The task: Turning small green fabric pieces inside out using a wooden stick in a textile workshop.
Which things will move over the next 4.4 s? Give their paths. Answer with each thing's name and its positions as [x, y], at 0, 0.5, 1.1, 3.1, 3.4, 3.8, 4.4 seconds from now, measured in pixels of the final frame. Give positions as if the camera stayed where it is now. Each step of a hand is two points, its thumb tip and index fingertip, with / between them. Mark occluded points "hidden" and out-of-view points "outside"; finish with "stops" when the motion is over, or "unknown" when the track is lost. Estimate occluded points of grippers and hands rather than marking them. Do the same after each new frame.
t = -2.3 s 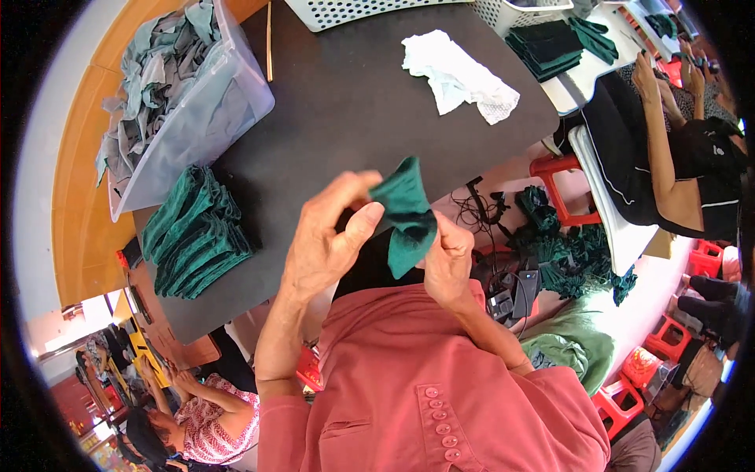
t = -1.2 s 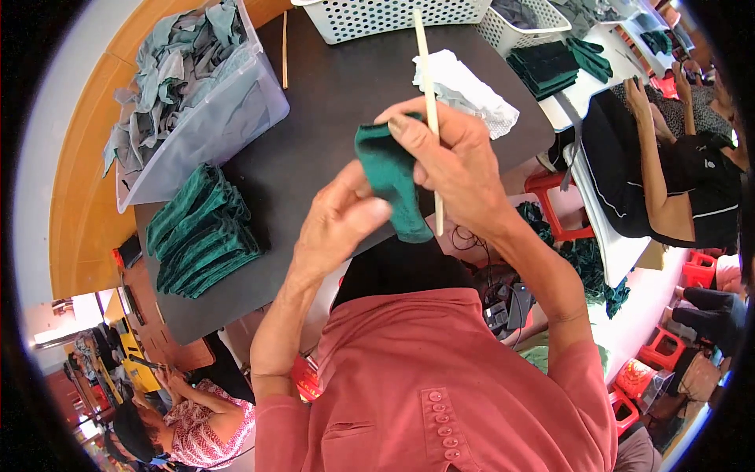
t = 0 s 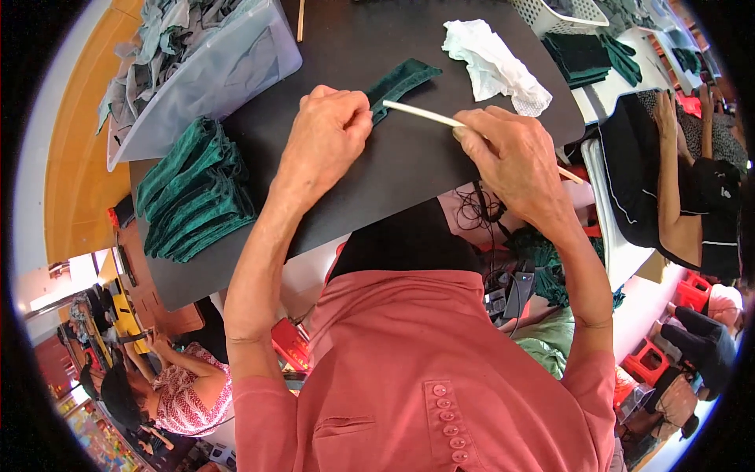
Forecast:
green velvet fabric strip: [380, 99] [378, 111] [359, 107] [381, 177] [381, 180] [389, 176] [389, 170]
pale wooden stick: [478, 131] [471, 125] [421, 144] hidden hidden hidden hidden
left hand: [365, 117]/[361, 115] [364, 117]/[363, 113] [330, 116]/[378, 75] [337, 148]/[356, 128] [335, 155]/[363, 143] [343, 149]/[372, 147] [340, 144]/[359, 146]
right hand: [466, 132]/[468, 127] [443, 131]/[446, 121] [417, 157]/[406, 158] [411, 187]/[396, 159] [409, 184]/[396, 167] [418, 181]/[404, 161] [416, 175]/[410, 151]

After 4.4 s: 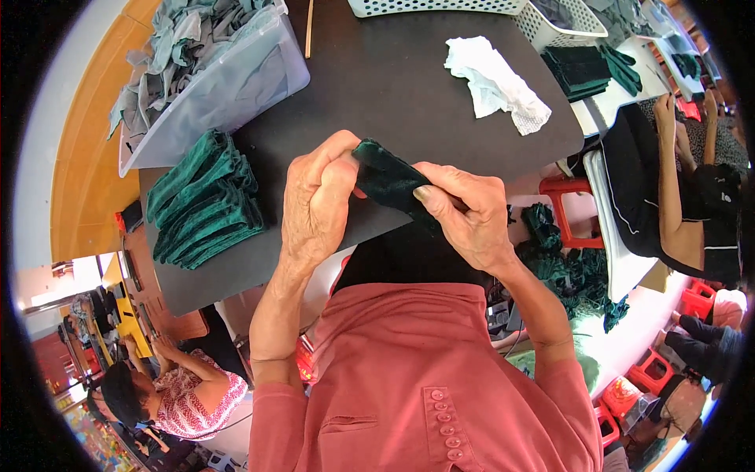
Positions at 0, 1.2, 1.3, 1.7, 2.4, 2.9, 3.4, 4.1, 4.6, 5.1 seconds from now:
green velvet fabric strip: [393, 185] [395, 190] [395, 191] [403, 193] [413, 180] [416, 173] [408, 181] [407, 185] [401, 178] [413, 185]
left hand: [346, 159]/[364, 161] [369, 147]/[379, 148] [371, 151]/[378, 149] [385, 164]/[393, 152] [370, 150]/[381, 154] [385, 174]/[389, 168] [370, 150]/[389, 148] [364, 166]/[379, 167] [355, 165]/[354, 171] [367, 171]/[364, 172]
right hand: [418, 190]/[413, 167] [424, 196]/[416, 174] [423, 197]/[415, 175] [429, 197]/[421, 178] [438, 186]/[427, 170] [439, 178]/[424, 163] [428, 183]/[415, 170] [434, 176]/[424, 173] [433, 185]/[431, 159] [438, 183]/[443, 170]

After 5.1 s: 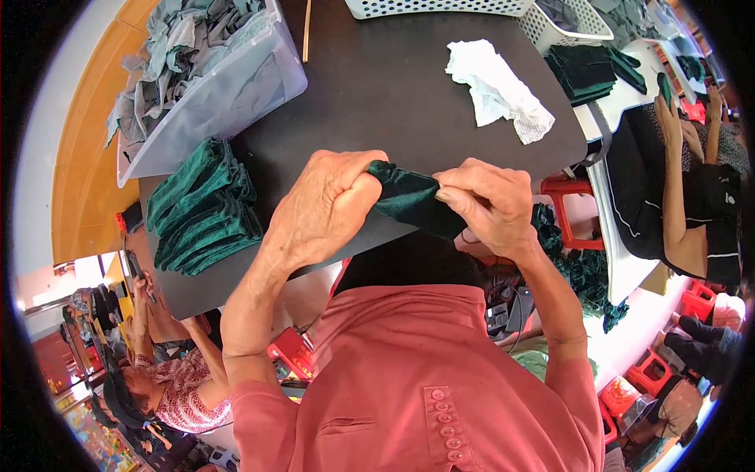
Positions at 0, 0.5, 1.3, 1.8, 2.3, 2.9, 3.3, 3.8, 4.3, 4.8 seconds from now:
green velvet fabric strip: [410, 197] [410, 193] [403, 189] [400, 181] [404, 190] [400, 193] [406, 194] [402, 193] [423, 220] [410, 212]
pale wooden stick: [452, 187] [463, 187] hidden hidden [457, 194] [462, 196] [459, 199] [456, 202] [444, 146] [427, 155]
left hand: [363, 185]/[360, 185] [366, 178]/[356, 180] [368, 162]/[376, 174] [359, 165]/[356, 175] [365, 175]/[360, 183] [361, 179]/[358, 188] [377, 176]/[373, 188] [360, 171]/[361, 163] [400, 182]/[392, 190] [396, 189]/[376, 201]
right hand: [436, 194]/[441, 181] [434, 185]/[442, 176] [420, 190]/[424, 207] [425, 188]/[433, 186] [429, 189]/[438, 183] [428, 191]/[437, 188] [423, 199]/[428, 204] [438, 206]/[451, 208] [414, 179]/[416, 150] [402, 176]/[403, 173]

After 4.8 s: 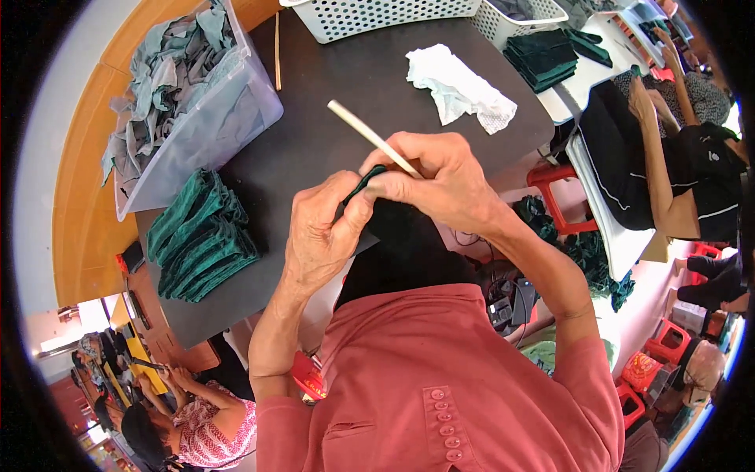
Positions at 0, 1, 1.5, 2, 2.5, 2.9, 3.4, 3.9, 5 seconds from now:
green velvet fabric strip: [387, 212] [384, 216] [367, 179] [365, 189] [370, 193] [395, 198] [393, 204] [394, 204] [388, 214]
pale wooden stick: [395, 157] [406, 180] [472, 208] [446, 206] [441, 209] [426, 217] hidden hidden [404, 263]
left hand: [372, 193]/[356, 207] [366, 180]/[367, 191] [298, 130]/[311, 130] [293, 131]/[322, 136] [326, 132]/[348, 137] [378, 169]/[374, 146] [367, 167]/[373, 164] [370, 173]/[382, 173] [356, 199]/[361, 190]
right hand: [374, 179]/[376, 177] [391, 198]/[394, 188] [463, 217]/[455, 193] [460, 222]/[450, 198] [439, 213]/[431, 195] [425, 216]/[425, 182] [422, 219]/[408, 181] [421, 218]/[403, 181] [414, 229]/[381, 211]

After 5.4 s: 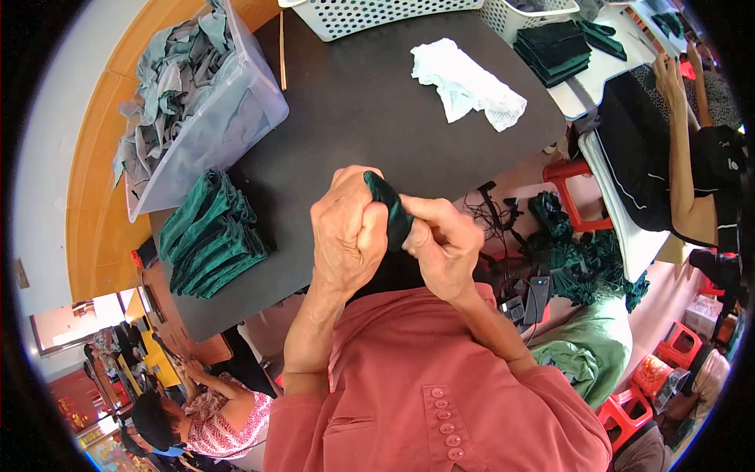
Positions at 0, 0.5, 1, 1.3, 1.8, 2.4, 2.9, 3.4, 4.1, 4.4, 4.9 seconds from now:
green velvet fabric strip: [392, 212] [396, 201] [402, 201] [401, 199] [393, 207] [395, 212] [387, 216] [385, 211] [392, 213] stops
left hand: [367, 201]/[377, 194] [377, 193]/[376, 198] [378, 194]/[397, 172] [380, 190]/[385, 179] [369, 193]/[373, 190] [349, 209]/[351, 175] [350, 211]/[367, 193] [351, 204]/[365, 192] [375, 206]/[381, 199] [377, 208]/[383, 192] [377, 211]/[376, 208]
right hand: [409, 222]/[401, 202] [413, 216]/[407, 198] [421, 216]/[419, 194] [418, 215]/[416, 193] [410, 220]/[404, 201] [411, 224]/[415, 203] [404, 229]/[405, 207] [401, 228]/[400, 203] [409, 231]/[405, 209] [414, 224]/[398, 213] [411, 218]/[408, 199]

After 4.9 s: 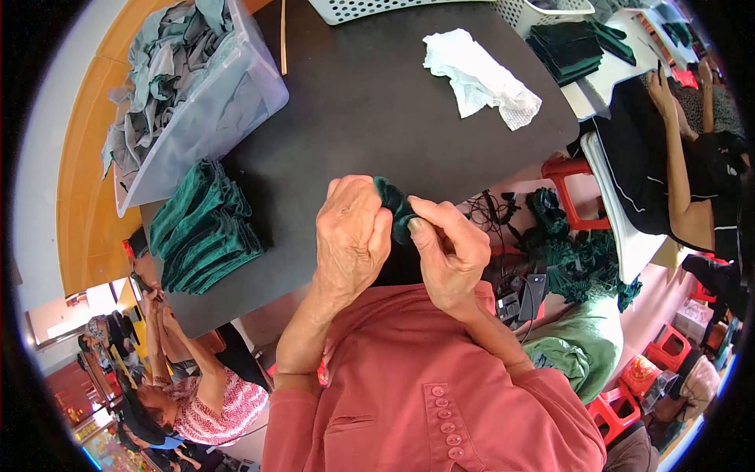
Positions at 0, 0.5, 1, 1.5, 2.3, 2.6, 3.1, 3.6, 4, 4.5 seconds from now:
pale wooden stick: hidden [450, 233] [446, 231] hidden hidden hidden hidden hidden [430, 255] hidden
left hand: [382, 209]/[380, 206] [384, 212]/[377, 213] [392, 210]/[384, 213] [387, 213]/[380, 219] [375, 208]/[389, 188] [382, 213]/[398, 199] [377, 200]/[390, 193] [388, 202]/[401, 200] [377, 208]/[394, 204] [389, 197]/[385, 181]
right hand: [417, 218]/[415, 197] [423, 215]/[429, 193] [420, 213]/[429, 194] [420, 217]/[421, 201] [412, 226]/[408, 215] [424, 226]/[427, 208] [416, 229]/[418, 212] [419, 224]/[421, 210] [443, 217]/[427, 220] [431, 226]/[423, 216]

